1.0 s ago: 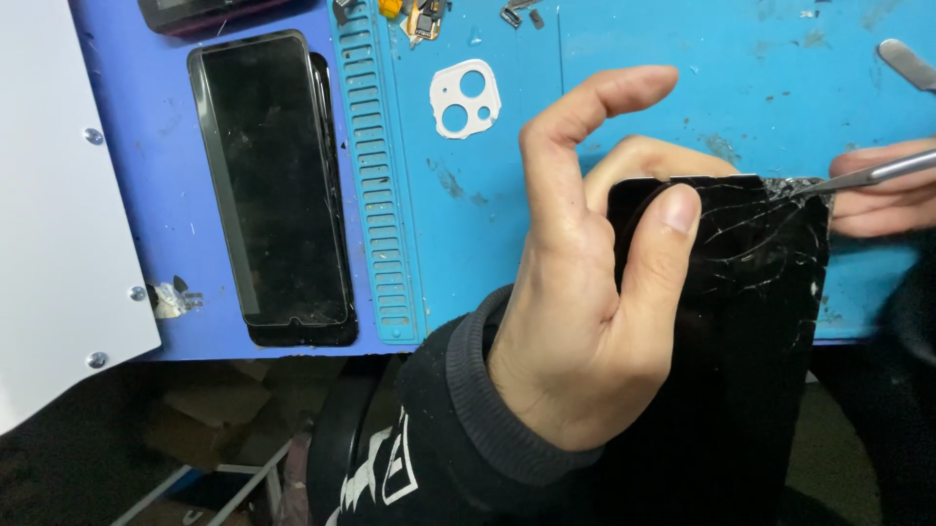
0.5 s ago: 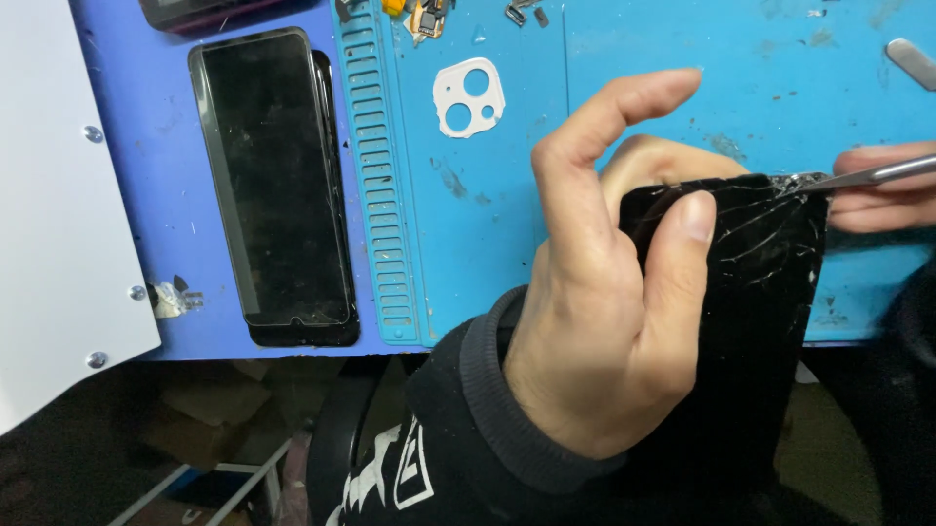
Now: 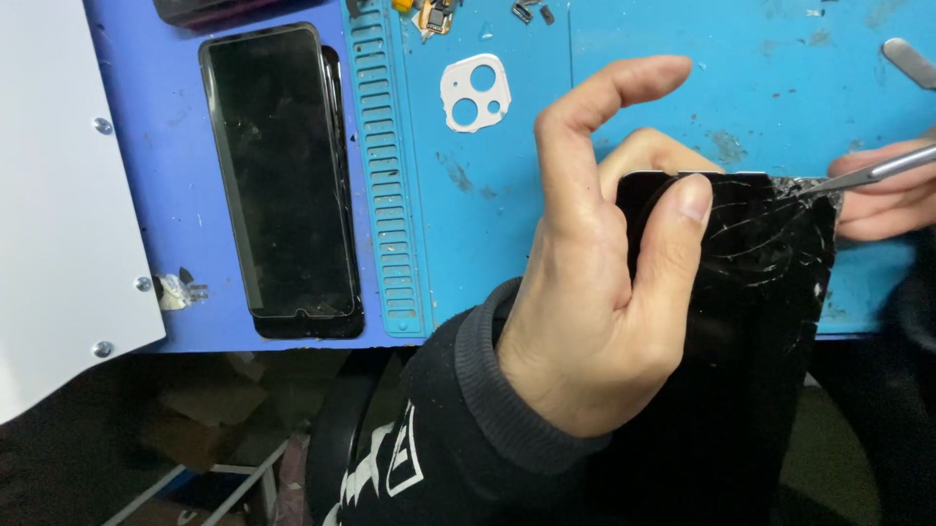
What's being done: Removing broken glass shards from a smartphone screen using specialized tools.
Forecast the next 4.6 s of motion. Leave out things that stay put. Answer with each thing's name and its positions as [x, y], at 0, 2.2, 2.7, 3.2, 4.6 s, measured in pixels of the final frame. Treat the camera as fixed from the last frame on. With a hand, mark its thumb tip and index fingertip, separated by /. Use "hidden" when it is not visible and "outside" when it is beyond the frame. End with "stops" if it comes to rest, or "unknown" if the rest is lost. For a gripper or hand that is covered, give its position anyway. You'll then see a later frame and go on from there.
cracked black phone screen: [712, 355] [691, 365] [694, 364] [690, 363] [719, 351]
metal tweezers: [895, 167] [887, 160] [891, 149] [895, 136] hidden
left hand: [697, 193]/[651, 102] [685, 196]/[641, 107] [686, 198]/[642, 115] [685, 199]/[640, 111] [734, 209]/[691, 109]
right hand: outside/[882, 200] [916, 104]/[878, 132] unknown

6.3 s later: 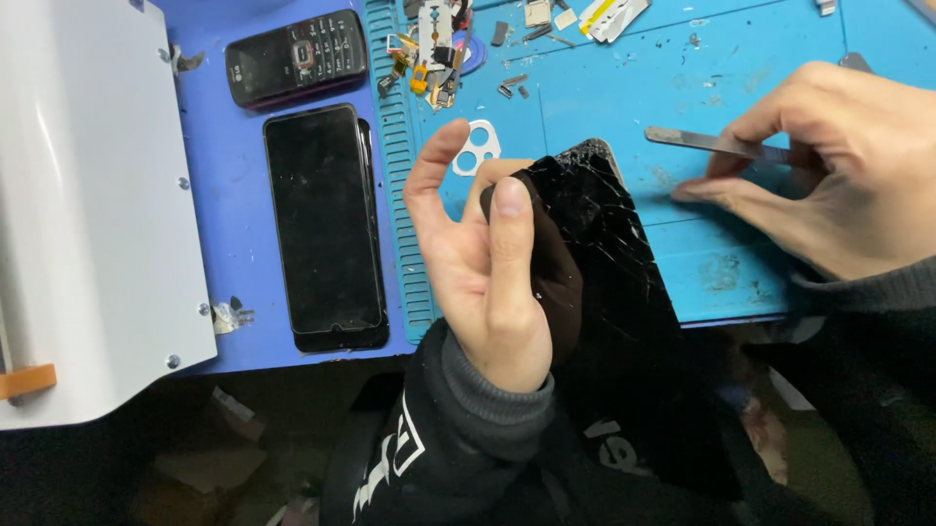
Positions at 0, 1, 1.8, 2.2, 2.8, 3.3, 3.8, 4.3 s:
cracked black phone screen: [607, 319] [622, 338] [615, 343] [601, 350] [612, 319] [607, 300] [586, 298] [595, 313]
metal tweezers: [753, 150] [714, 153] [720, 155] [788, 70] outside outside [876, 98] [825, 81]
left hand: [512, 194]/[463, 143] [608, 220]/[572, 139] [596, 221]/[554, 137] [580, 224]/[545, 157] [587, 230]/[524, 128] [587, 207]/[578, 120] [552, 202]/[553, 153] [568, 212]/[572, 184]
right hand: [703, 182]/[729, 147] [690, 199]/[688, 188] [680, 195]/[680, 203] [743, 141]/[732, 156] [923, 40]/[843, 26] outside [890, 41]/[874, 40] [855, 84]/[839, 59]

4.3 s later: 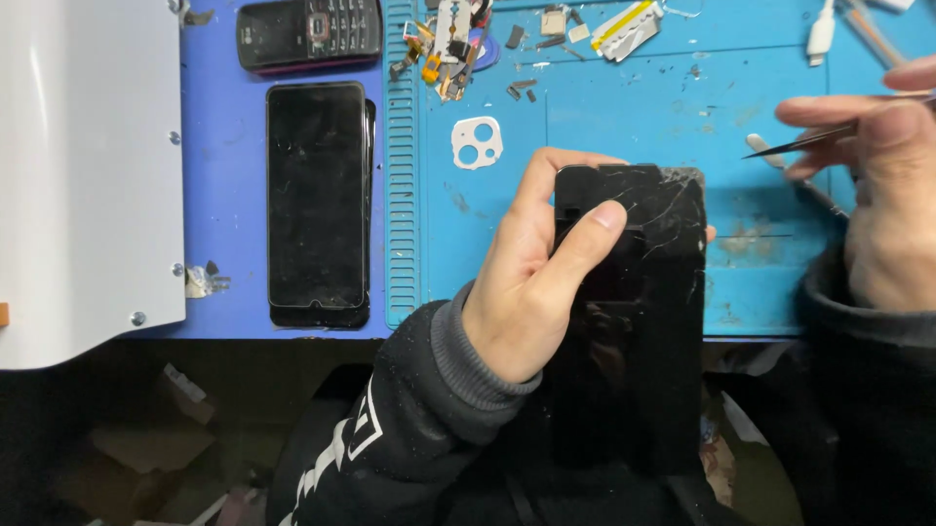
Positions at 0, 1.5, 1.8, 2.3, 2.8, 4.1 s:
cracked black phone screen: [629, 319] [639, 282] [630, 278] [618, 284] [624, 290] [618, 304]
metal tweezers: [863, 129] hidden hidden [784, 195] [786, 192] [779, 188]
left hand: [616, 215]/[621, 189] [638, 192]/[653, 181] [630, 187]/[643, 184] [624, 189]/[644, 167] [628, 191]/[648, 172] [625, 197]/[637, 183]

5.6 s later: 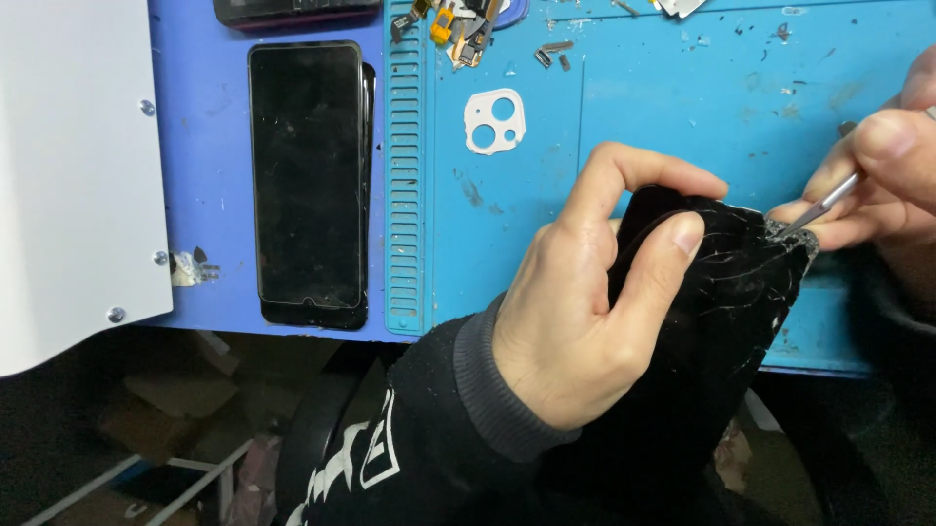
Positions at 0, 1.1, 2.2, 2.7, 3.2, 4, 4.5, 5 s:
cracked black phone screen: [670, 365] [659, 357] [665, 356] [668, 351] [668, 366] [657, 360] [654, 320] [656, 315]
metal tweezers: [853, 181] [851, 165] [843, 167] [885, 201] outside [813, 262] [882, 232] [829, 217]
left hand: [691, 223]/[693, 198] [685, 216]/[687, 188] [674, 216]/[675, 181] [666, 198]/[667, 164] [665, 216]/[667, 165] [663, 218]/[659, 157] [603, 180]/[558, 75] [590, 169]/[537, 83]
right hand: [878, 115]/[841, 120] [902, 86]/[897, 83] [881, 103]/[831, 163] unknown

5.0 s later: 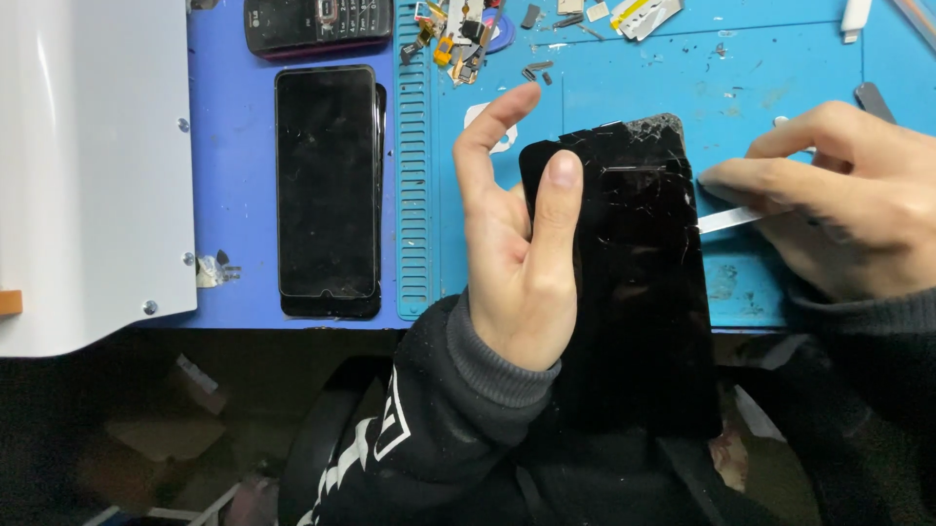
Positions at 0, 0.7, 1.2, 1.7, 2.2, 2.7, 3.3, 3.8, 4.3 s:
cracked black phone screen: [626, 282] [626, 283] [629, 305] [655, 299] [658, 263] [704, 221] [720, 222] stops
metal tweezers: [763, 212] [796, 211] [830, 186] [864, 204] [882, 160] [899, 119] [911, 149] [912, 142] [925, 146]
left hand: [567, 166]/[525, 107] [561, 149]/[518, 87] [587, 179]/[547, 97] [644, 206]/[590, 93] [655, 189]/[605, 75] outside [512, 207]/[529, 208] [480, 229]/[491, 225] [586, 472]/[594, 395]
right hand: [751, 195]/[715, 167] [729, 212]/[758, 176] [812, 198]/[822, 168] [822, 176]/[825, 191] [758, 236]/[740, 187] [790, 188]/[805, 151] [799, 181]/[826, 142] [808, 182]/[840, 156] [821, 175]/[857, 143]

